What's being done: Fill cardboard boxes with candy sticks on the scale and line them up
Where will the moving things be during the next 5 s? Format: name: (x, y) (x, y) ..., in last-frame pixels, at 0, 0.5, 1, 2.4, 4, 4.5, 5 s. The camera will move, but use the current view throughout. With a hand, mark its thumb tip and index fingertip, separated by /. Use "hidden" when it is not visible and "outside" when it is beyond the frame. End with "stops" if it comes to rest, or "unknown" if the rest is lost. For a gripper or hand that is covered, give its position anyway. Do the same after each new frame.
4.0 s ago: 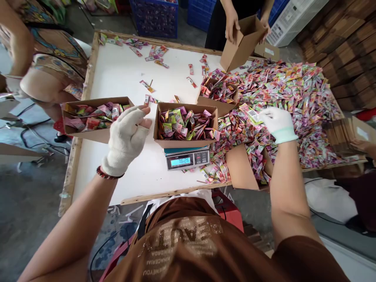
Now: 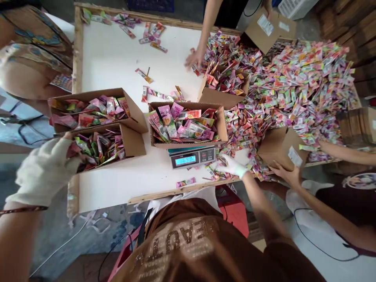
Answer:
cardboard box of candy sticks: (106, 146) (85, 122) stops
handful of candy sticks: hidden hidden hidden (249, 150) (262, 140) (210, 104) hidden
left hand: (83, 158)/(72, 136) (135, 155)/(132, 138) (176, 141)/(172, 114) (117, 140)/(107, 125) (185, 157)/(184, 142) (182, 161)/(180, 152) (150, 163)/(147, 155)

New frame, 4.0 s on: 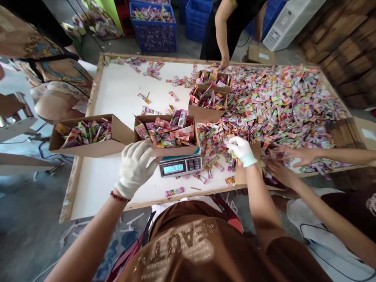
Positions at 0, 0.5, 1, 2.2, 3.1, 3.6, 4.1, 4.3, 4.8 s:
cardboard box of candy sticks: (166, 134) (166, 134) (166, 134) (93, 151) (91, 134) stops
cardboard box of candy sticks: (208, 103) (208, 103) (208, 103) (205, 96) (177, 135) stops
handful of candy sticks: (230, 144) (167, 114) hidden hidden hidden hidden hidden hidden hidden
handful of candy sticks: hidden hidden hidden hidden hidden (157, 131) (184, 128) (232, 118) hidden
left hand: (160, 159)/(159, 146) (155, 160)/(154, 153) (126, 159)/(125, 154) (104, 162)/(111, 160) (137, 156)/(126, 137) (148, 141)/(150, 140) unknown
right hand: (224, 140)/(226, 145) (171, 118)/(169, 121) (234, 140)/(229, 131) (211, 107)/(213, 107) (196, 143)/(199, 117) (156, 147)/(155, 125) (195, 122)/(197, 118) (241, 116)/(248, 108) (145, 127)/(152, 115)

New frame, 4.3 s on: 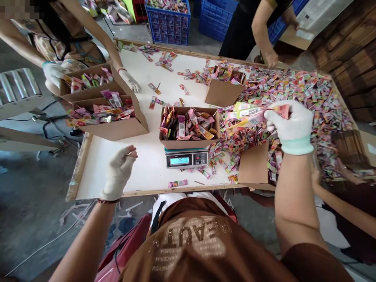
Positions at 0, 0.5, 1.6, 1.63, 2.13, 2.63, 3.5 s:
handful of candy sticks: hidden hidden (186, 128) (183, 130) (249, 117) hidden hidden
left hand: (136, 154)/(135, 148) (150, 175)/(150, 170) (148, 134)/(148, 127) (150, 134)/(150, 126) (143, 150)/(144, 145) (154, 130)/(155, 122) (186, 120)/(192, 119)
right hand: (261, 113)/(267, 107) (163, 116)/(170, 105) (185, 134)/(188, 126) (181, 134)/(184, 128) (252, 116)/(250, 116) (254, 163)/(263, 162) (259, 163)/(269, 160)

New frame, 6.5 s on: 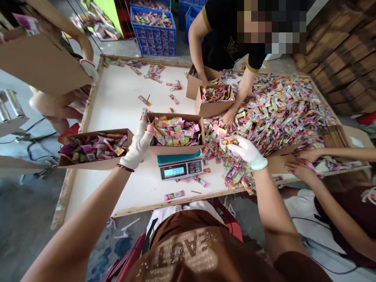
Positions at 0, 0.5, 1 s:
handful of candy sticks: (224, 137) (192, 118) (221, 134)
right hand: (229, 144)/(225, 140) (203, 125)/(197, 118) (230, 141)/(227, 140)

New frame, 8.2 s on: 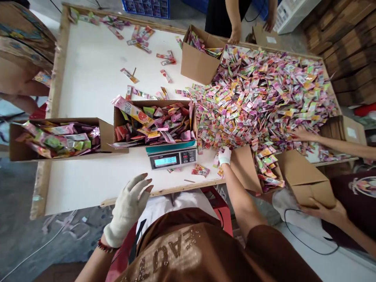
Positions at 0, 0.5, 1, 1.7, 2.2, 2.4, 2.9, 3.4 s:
handful of candy sticks: (220, 159) (229, 146) (161, 111) (228, 130) hidden hidden hidden hidden
left hand: (151, 187)/(152, 183) (153, 189)/(155, 184) (147, 193)/(150, 188) (125, 153)/(128, 150) (112, 164)/(110, 159) (124, 181)/(123, 180) (140, 186)/(140, 184) (145, 190)/(145, 188)
right hand: (211, 153)/(212, 148) (224, 140)/(223, 136) (186, 121)/(164, 114) (236, 132)/(226, 118) (192, 128)/(189, 109) (202, 171)/(203, 162) (203, 156)/(206, 152) (215, 142)/(216, 137)

